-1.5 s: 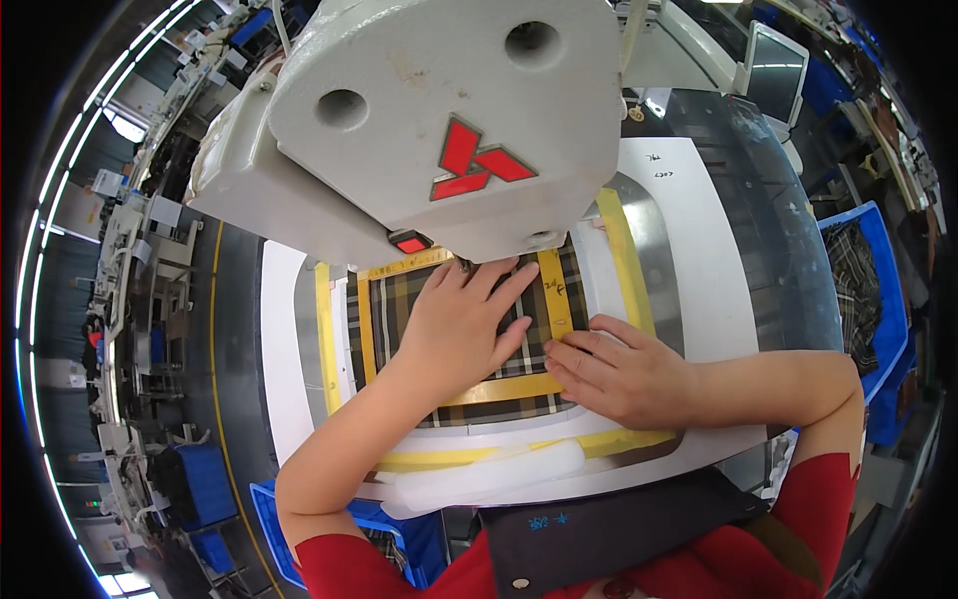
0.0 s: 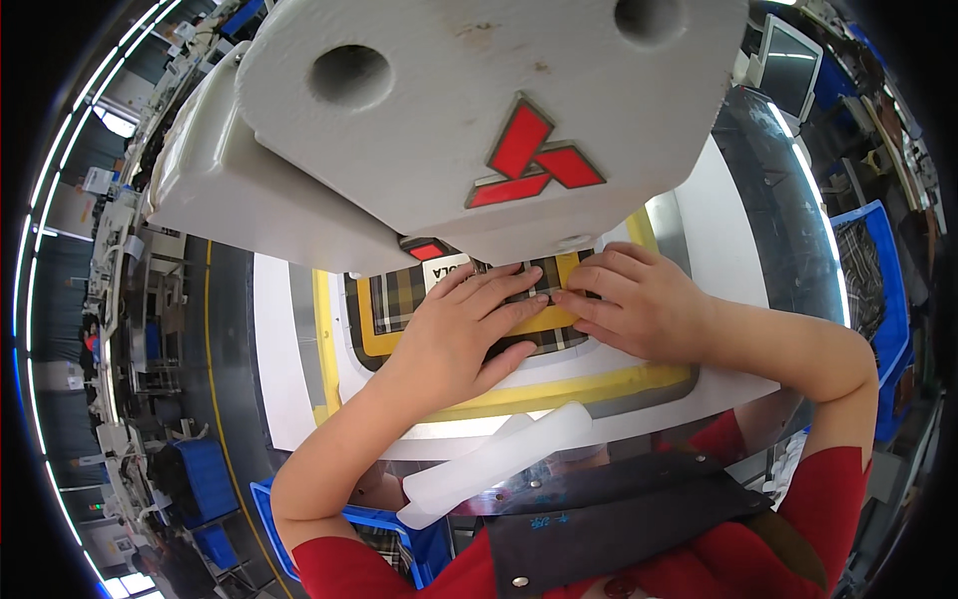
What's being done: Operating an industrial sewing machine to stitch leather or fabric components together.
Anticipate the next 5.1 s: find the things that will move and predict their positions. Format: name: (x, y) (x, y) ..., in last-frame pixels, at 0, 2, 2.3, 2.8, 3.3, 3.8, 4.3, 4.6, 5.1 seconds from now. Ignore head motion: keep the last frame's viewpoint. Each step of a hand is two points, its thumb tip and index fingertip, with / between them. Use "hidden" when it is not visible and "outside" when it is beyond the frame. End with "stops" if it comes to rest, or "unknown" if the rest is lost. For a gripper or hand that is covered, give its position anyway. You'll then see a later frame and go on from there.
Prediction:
plaid fabric panel with labeled pocket: (464, 307) (488, 225) (564, 213) (696, 174) (245, 251) (286, 533) (264, 565) hidden hidden
white backing strips: (494, 461) (494, 461) (494, 461) (494, 461) (494, 461) (478, 401) (544, 414) (589, 432) (563, 429)
left hand: (528, 344)/(540, 297) (517, 459)/(553, 428) (522, 429)/(549, 408) (500, 423)/(530, 408) (208, 375)/(210, 334) (317, 542)/(298, 536) (469, 459)/(464, 422) (579, 491)/(600, 415) (525, 409)/(496, 400)
right hand: (591, 322)/(569, 299) (622, 273)/(609, 205) (696, 260)/(679, 197) (798, 139)/(790, 140) (561, 446)/(532, 442) (610, 426)/(582, 423) (637, 439)/(616, 420) (648, 446)/(628, 438) (553, 421)/(552, 371)

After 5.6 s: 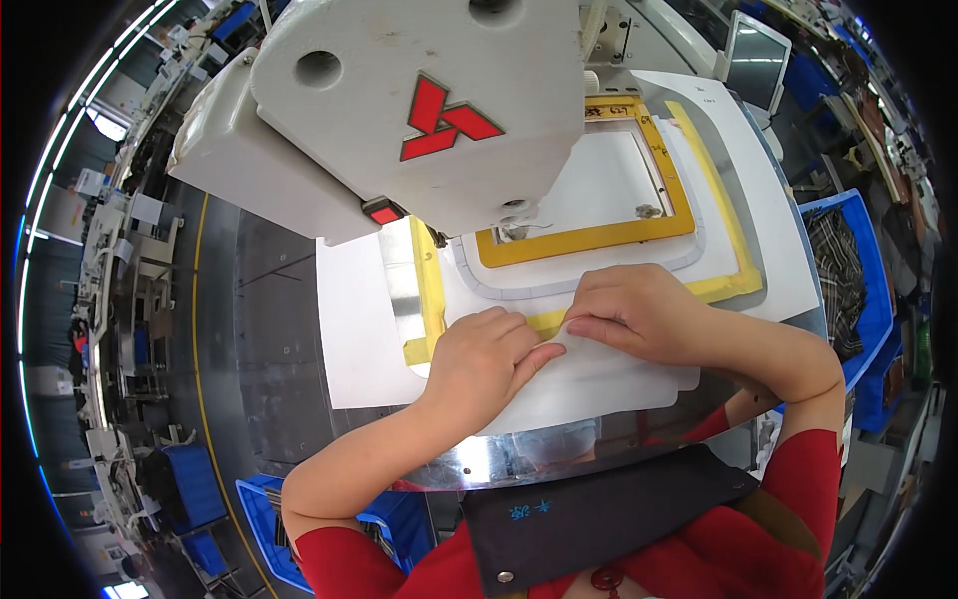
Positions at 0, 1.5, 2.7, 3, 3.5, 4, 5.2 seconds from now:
white backing strips: (584, 386) (557, 410) stops
plain plaid fabric panel: hidden hidden hidden hidden (340, 473) (357, 453) (313, 458)
left hand: (552, 349)/(526, 353) (538, 317)/(534, 259) (590, 406)/(618, 367) (534, 433)/(557, 371) (361, 439)/(352, 436) (380, 407)/(370, 403) (272, 460)/(278, 458)
right hand: (577, 333)/(580, 326) (626, 223)/(651, 219) (584, 254)/(581, 235) (584, 276)/(559, 235) (624, 304)/(616, 286) (629, 279)/(623, 271) (618, 273)/(612, 272)

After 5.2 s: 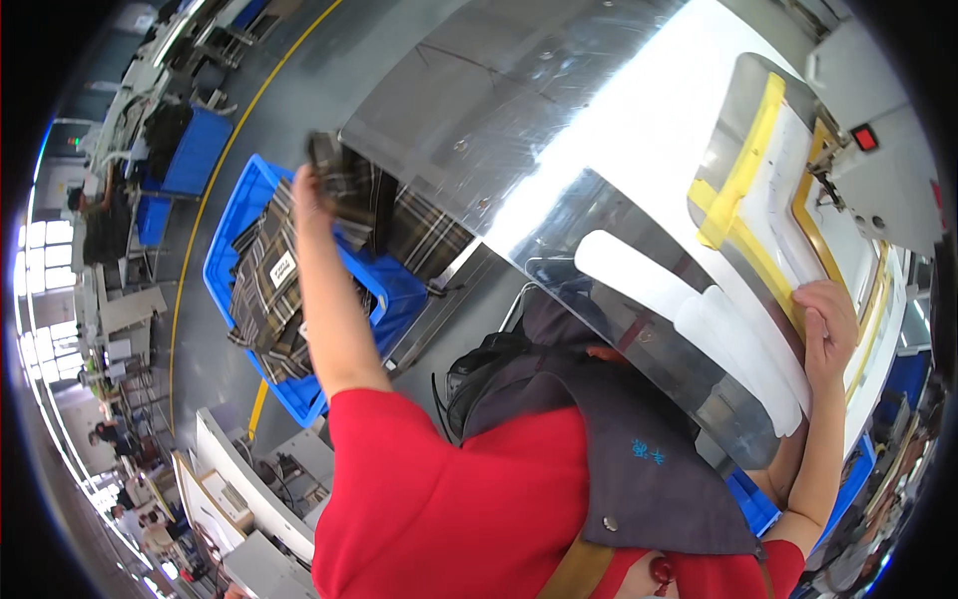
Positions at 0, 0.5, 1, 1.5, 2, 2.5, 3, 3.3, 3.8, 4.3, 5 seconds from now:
plain plaid fabric panel: (352, 187) (454, 131) (579, 197) (631, 170) (628, 155) (631, 160) (627, 147) (678, 188) (758, 243) (760, 225) (776, 223)
left hand: (305, 160)/(312, 164) (535, 8)/(555, 6) (690, 152)/(694, 116) (705, 92)/(723, 66) (686, 81)/(683, 54) (687, 80)/(690, 52) (688, 52)/(693, 28) (678, 93)/(698, 58) (746, 126)/(755, 102) (723, 103)/(732, 81) (688, 88)/(692, 71)
right hand: (808, 302)/(803, 297) (779, 322)/(784, 306) (760, 305)/(756, 275) (732, 260)/(726, 215) (706, 258)/(700, 209) (725, 258)/(716, 221) (717, 262)/(715, 210) (763, 302)/(766, 259) (820, 363)/(824, 342) (865, 238)/(863, 241) (871, 239)/(871, 236)

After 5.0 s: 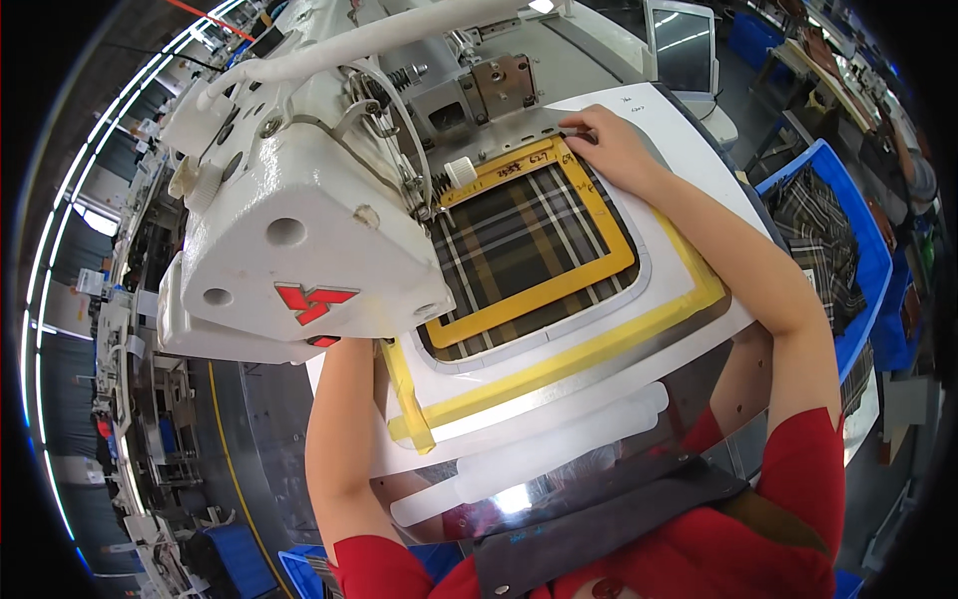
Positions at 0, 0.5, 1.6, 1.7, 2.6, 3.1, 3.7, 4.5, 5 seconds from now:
plaid pocket piece with white label: hidden hidden (814, 279) (814, 279) (793, 271) (713, 352) (593, 371) (504, 267) (517, 248)
left hand: (371, 303)/(360, 289) (498, 411)/(485, 359) (479, 413)/(468, 375) (477, 411)/(467, 372) (471, 400)/(464, 368) (532, 408)/(512, 341) (502, 343)/(505, 332) (418, 279)/(413, 242) (429, 289)/(427, 256)
right hand: (565, 135)/(566, 129) (620, 335)/(612, 305) (592, 341)/(605, 323) (587, 332)/(606, 318) (804, 264)/(815, 266) (735, 263)/(714, 241) (564, 328)/(566, 315) (465, 223)/(468, 210) (488, 335)/(470, 318)

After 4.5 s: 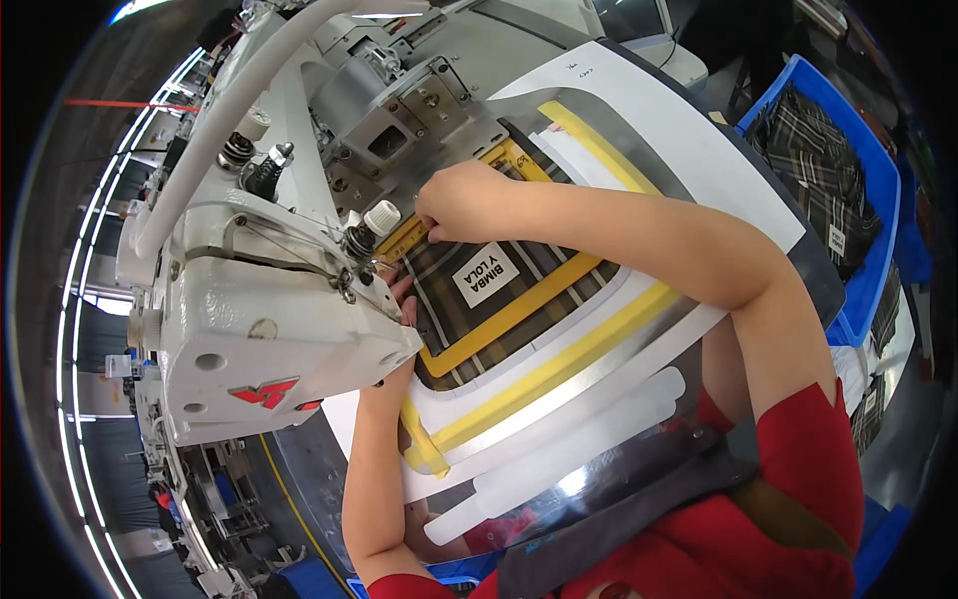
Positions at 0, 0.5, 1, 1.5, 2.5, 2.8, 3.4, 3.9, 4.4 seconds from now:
plain plaid fabric panel: (516, 332) (516, 332) (516, 332) (516, 332) (516, 332) (506, 355) (539, 403) (548, 430) (531, 436)
plaid pocket piece with white label: (486, 274) (490, 256) (492, 254) (488, 257) (505, 238) (476, 245) (497, 354) (503, 377) (485, 361)
left hand: (408, 304)/(394, 270) (421, 311)/(410, 281) (429, 322)/(419, 295) (427, 310)/(420, 282) (425, 313)/(429, 283) (412, 315)/(406, 279) (398, 347)/(390, 324) (392, 368)/(376, 349) (456, 405)/(430, 354)
right hand: (439, 239)/(439, 224) (479, 349)/(459, 336) (487, 354)/(461, 338) (487, 350)/(465, 335) (491, 332)/(476, 317) (473, 334)/(457, 318) (456, 347)/(432, 321) (463, 367)/(431, 342) (558, 316)/(529, 264)

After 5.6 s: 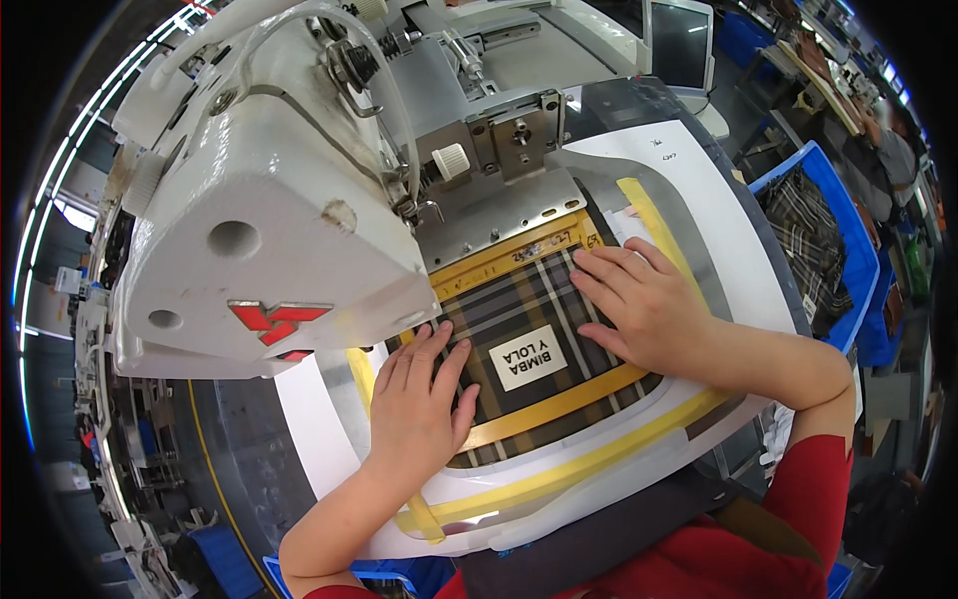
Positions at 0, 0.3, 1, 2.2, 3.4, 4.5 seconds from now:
plain plaid fabric panel: (539, 434) (548, 425) (568, 410) (558, 414) (527, 372) (564, 366)
plaid pocket piece with white label: (527, 352) (534, 350) (560, 329) (519, 347) (513, 347) (502, 334)
left hand: (467, 389)/(463, 344) (480, 382)/(473, 340) (566, 352)/(553, 303) (576, 340)/(583, 299) (581, 388)/(586, 353) (576, 387)/(567, 342)
right hand: (590, 328)/(581, 276) (599, 325)/(587, 277) (588, 333)/(578, 280) (635, 370)/(618, 353) (621, 364)/(602, 347) (620, 328)/(604, 316)

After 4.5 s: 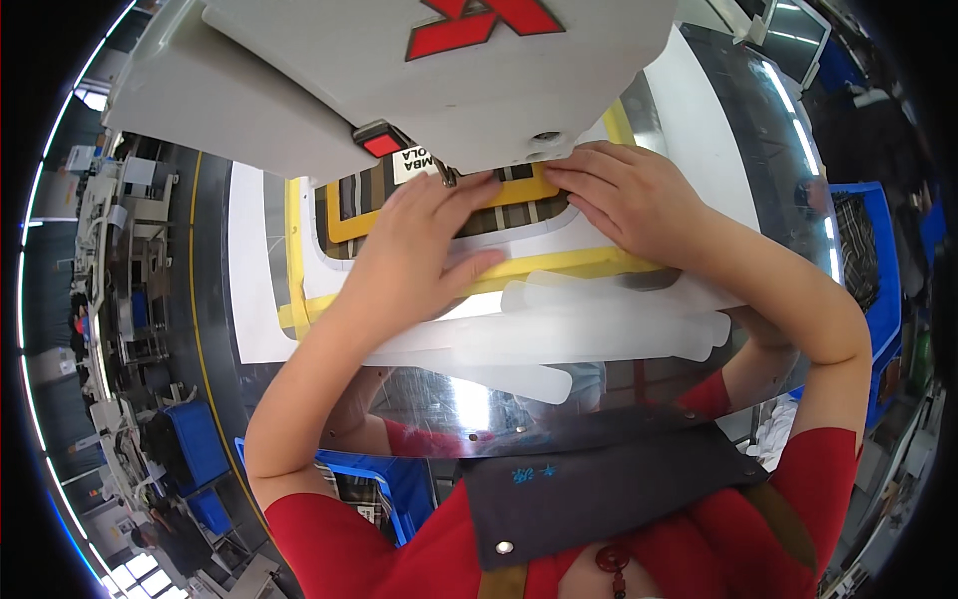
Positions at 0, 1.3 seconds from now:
plain plaid fabric panel: (486, 222) (444, 229)
plaid pocket piece with white label: (419, 168) (462, 146)
left hand: (496, 253)/(493, 189) (424, 415)/(443, 374)
right hand: (579, 200)/(557, 174) (613, 209)/(596, 133)

